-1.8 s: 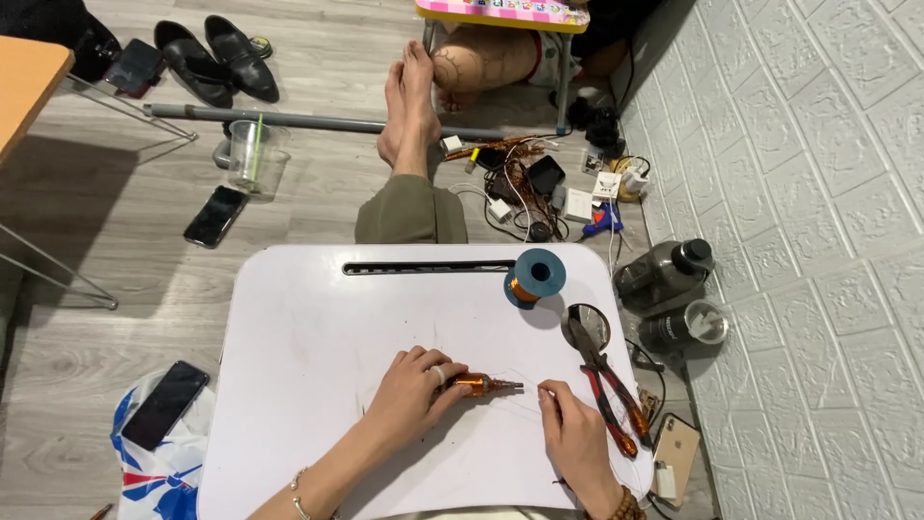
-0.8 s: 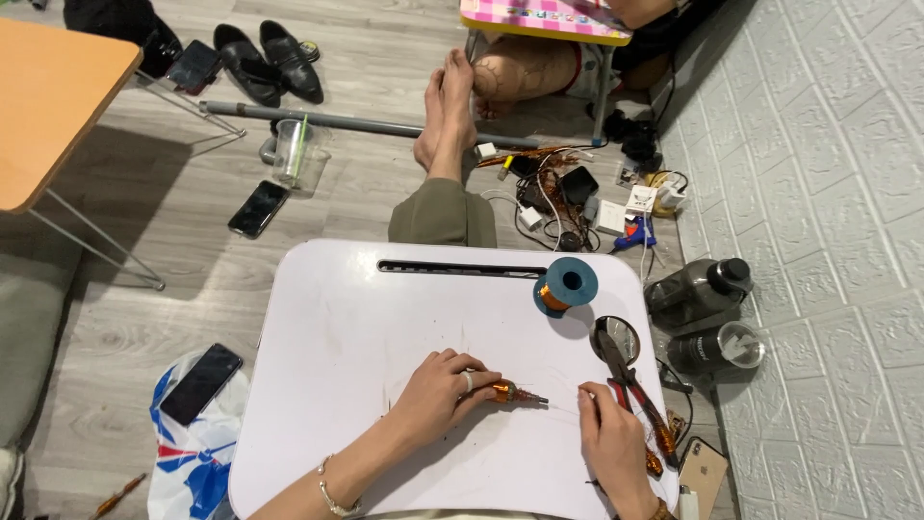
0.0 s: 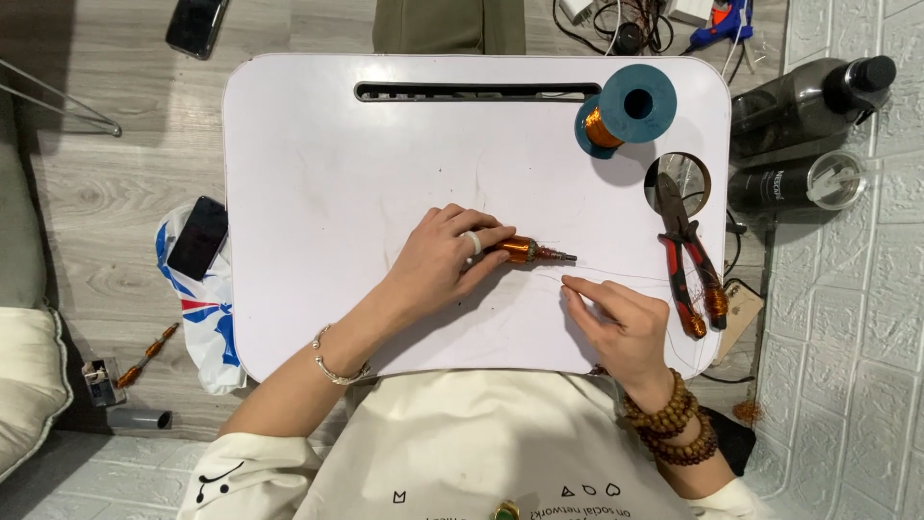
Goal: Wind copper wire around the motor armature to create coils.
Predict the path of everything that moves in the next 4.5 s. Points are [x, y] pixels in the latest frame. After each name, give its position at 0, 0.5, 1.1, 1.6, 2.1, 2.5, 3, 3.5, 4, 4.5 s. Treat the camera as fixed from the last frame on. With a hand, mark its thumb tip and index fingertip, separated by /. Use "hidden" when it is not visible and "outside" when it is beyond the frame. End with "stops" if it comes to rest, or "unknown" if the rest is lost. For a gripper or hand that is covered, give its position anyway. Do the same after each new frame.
copper-wound motor armature: [520, 250] [521, 241] [521, 241] [524, 241] [521, 240] [524, 241] [522, 240] [514, 231] [520, 230] [522, 232]
thin copper wire strand: [592, 274] [574, 278] [591, 277] [590, 259] [581, 246] [579, 248] [572, 244] [562, 236] [553, 228] [552, 230]
left hand: [507, 255]/[510, 234] [534, 295]/[535, 282] [498, 269]/[495, 262] [507, 251]/[511, 245] [500, 248]/[518, 238] [500, 251]/[517, 240] [500, 250]/[518, 239] [505, 243]/[524, 223] stops
right hand: [567, 290]/[561, 287] [547, 293]/[539, 290] [580, 296]/[575, 289] [561, 272]/[554, 271] [573, 257]/[567, 255] [570, 256]/[564, 259] [571, 252]/[565, 252] [562, 240]/[559, 232] [558, 244]/[556, 231] [555, 245]/[550, 234]

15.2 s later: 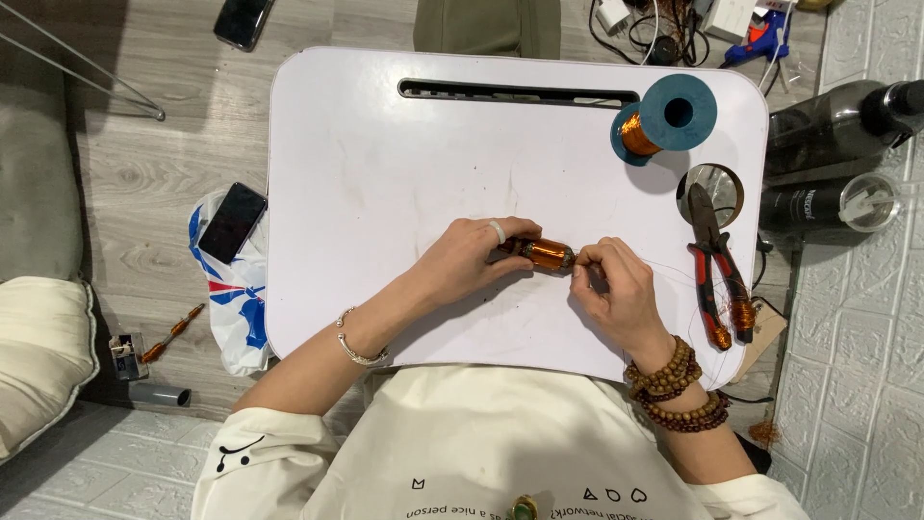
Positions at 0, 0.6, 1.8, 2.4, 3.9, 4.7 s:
thin copper wire strand: [579, 260] [577, 261] [573, 263] [573, 267] [572, 245] [570, 244]
left hand: [533, 266]/[539, 229] [531, 268]/[538, 232] [528, 268]/[534, 231] [527, 273]/[533, 235] [530, 252]/[560, 244] [527, 254]/[557, 244]
right hand: [576, 264]/[579, 266] [575, 261]/[577, 265] [569, 267]/[573, 267] [570, 270]/[572, 274] [568, 252]/[567, 252] [567, 250]/[564, 249]

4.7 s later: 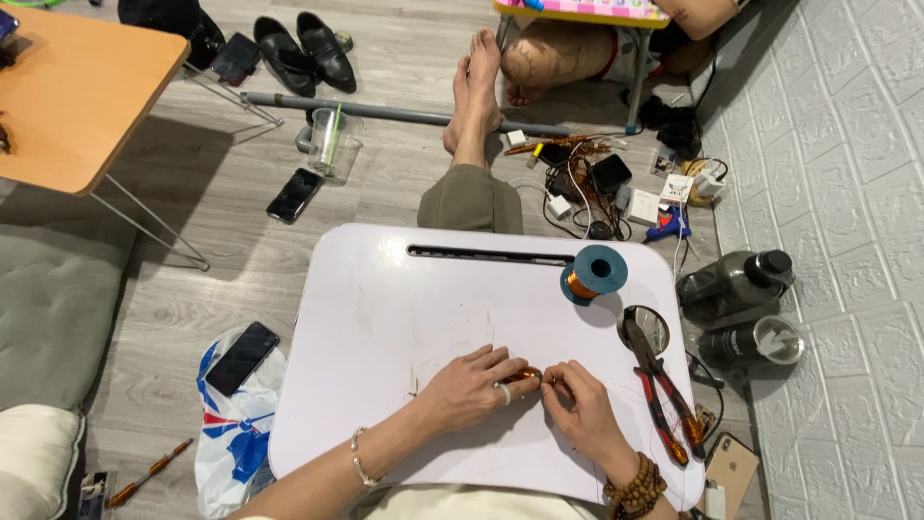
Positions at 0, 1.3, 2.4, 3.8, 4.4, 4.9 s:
thin copper wire strand: [546, 378] [548, 398] hidden [544, 381] [558, 397] [570, 411]
left hand: [510, 388]/[535, 378] [509, 408]/[533, 386] [513, 387]/[517, 360] [511, 387]/[520, 366] [512, 401]/[520, 372] [529, 409]/[534, 376]
right hand: [543, 384]/[542, 384] [545, 400]/[548, 402] [547, 386]/[544, 386] [541, 387]/[541, 389] [541, 395]/[544, 397] [574, 412]/[574, 412]

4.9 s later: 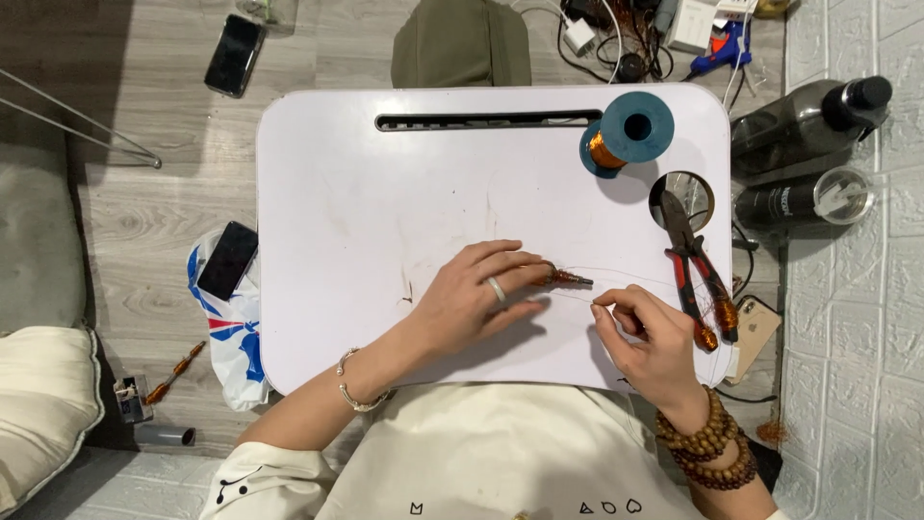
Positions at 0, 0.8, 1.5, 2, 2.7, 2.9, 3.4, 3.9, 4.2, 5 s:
thin copper wire strand: [592, 300] [572, 347] [543, 361] [622, 280] [570, 278] [569, 279] [567, 303] [568, 300] [571, 289] [583, 296]
left hand: [543, 308]/[549, 270] [509, 341]/[506, 336] [536, 356]/[533, 353] [531, 351]/[523, 351] [520, 288]/[525, 264] [518, 288]/[523, 266] [524, 289]/[527, 269] [530, 281]/[529, 279] [539, 283]/[541, 276] [523, 288]/[518, 270]
right hand: [597, 304]/[597, 305] [574, 353]/[571, 352] [552, 362]/[546, 360] [553, 364]/[550, 341] [573, 278]/[568, 273] [581, 282]/[569, 278] [575, 287]/[568, 286] [577, 296]/[575, 276] [581, 292]/[580, 278] [594, 298]/[600, 307]

